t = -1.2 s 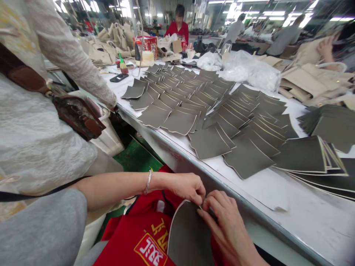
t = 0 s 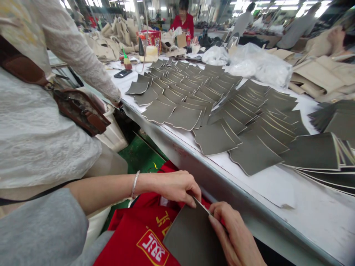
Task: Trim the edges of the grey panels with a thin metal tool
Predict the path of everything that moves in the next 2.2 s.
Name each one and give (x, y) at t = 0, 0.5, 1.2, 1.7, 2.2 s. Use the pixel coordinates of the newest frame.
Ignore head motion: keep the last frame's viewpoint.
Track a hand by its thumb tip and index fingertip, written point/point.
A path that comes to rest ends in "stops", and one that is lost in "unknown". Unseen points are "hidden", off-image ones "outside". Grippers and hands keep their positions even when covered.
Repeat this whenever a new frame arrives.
grey panel: (192, 236) (193, 241) (199, 245) (199, 250) (202, 249)
left hand: (195, 208)/(198, 209) (201, 215)/(202, 214) (204, 218)/(207, 221) (208, 227)/(207, 226) (216, 229)/(215, 230)
right hand: (213, 216)/(215, 227) (211, 218)/(213, 226) (210, 223)/(211, 225) (219, 229)/(221, 237) (227, 234)/(230, 246)

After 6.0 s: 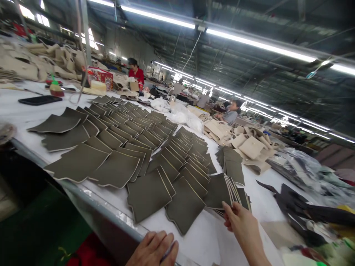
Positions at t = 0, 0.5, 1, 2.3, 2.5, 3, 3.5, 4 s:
grey panel: (217, 191) (191, 247) outside outside hidden hidden hidden hidden
thin metal trimming tool: (168, 251) (159, 218) hidden outside outside hidden hidden hidden
left hand: (170, 252)/(176, 246) (162, 227)/(168, 235) outside outside outside outside outside outside

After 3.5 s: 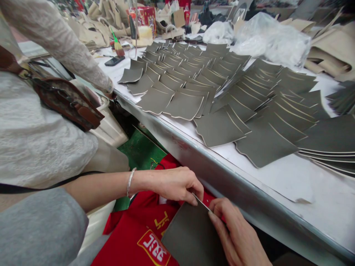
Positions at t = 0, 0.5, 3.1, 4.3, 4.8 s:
grey panel: (192, 235) (194, 241) hidden outside outside
grey panel: (330, 135) (330, 135) (330, 135) (277, 145) (234, 210)
left hand: (195, 206)/(196, 209) (204, 216)/(204, 215) (253, 170)/(269, 156) (260, 170)/(264, 160) (244, 182)/(241, 184)

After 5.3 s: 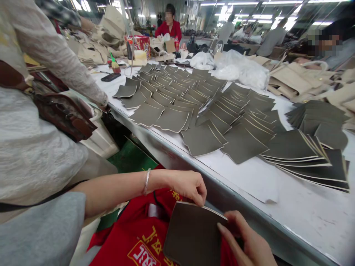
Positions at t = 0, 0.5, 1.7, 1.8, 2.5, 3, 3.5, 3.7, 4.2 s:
grey panel: (193, 235) (185, 234) (181, 238) (181, 237) (178, 245) (179, 243) (183, 248) (184, 248) (186, 242)
left hand: (200, 206)/(200, 209) (202, 206)/(199, 205) (196, 210)/(193, 210) (195, 202)/(191, 202) (186, 218)/(188, 215) (183, 214)/(183, 216) (193, 224)/(192, 224) (194, 224)/(192, 224) (192, 223)/(193, 220)
right hand: (219, 226)/(220, 222) (203, 214)/(205, 207) (197, 213)/(200, 215) (197, 215)/(203, 221) (203, 224)/(205, 234) (201, 224)/(205, 234) (201, 226)/(204, 232) (197, 227)/(196, 223) (209, 235)/(211, 243)

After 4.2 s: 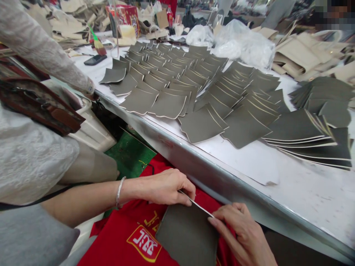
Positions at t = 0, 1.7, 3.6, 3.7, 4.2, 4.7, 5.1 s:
grey panel: (187, 233) hidden (354, 105) (354, 105) (354, 105) hidden hidden
grey panel: (292, 126) (292, 126) (198, 209) (195, 212) (190, 217) (188, 220) (191, 211)
left hand: (193, 209)/(193, 207) (205, 136)/(211, 121) (203, 187)/(203, 186) (202, 188)/(202, 187) (200, 190)/(199, 191) (198, 193)/(197, 194) (198, 175)/(196, 178)

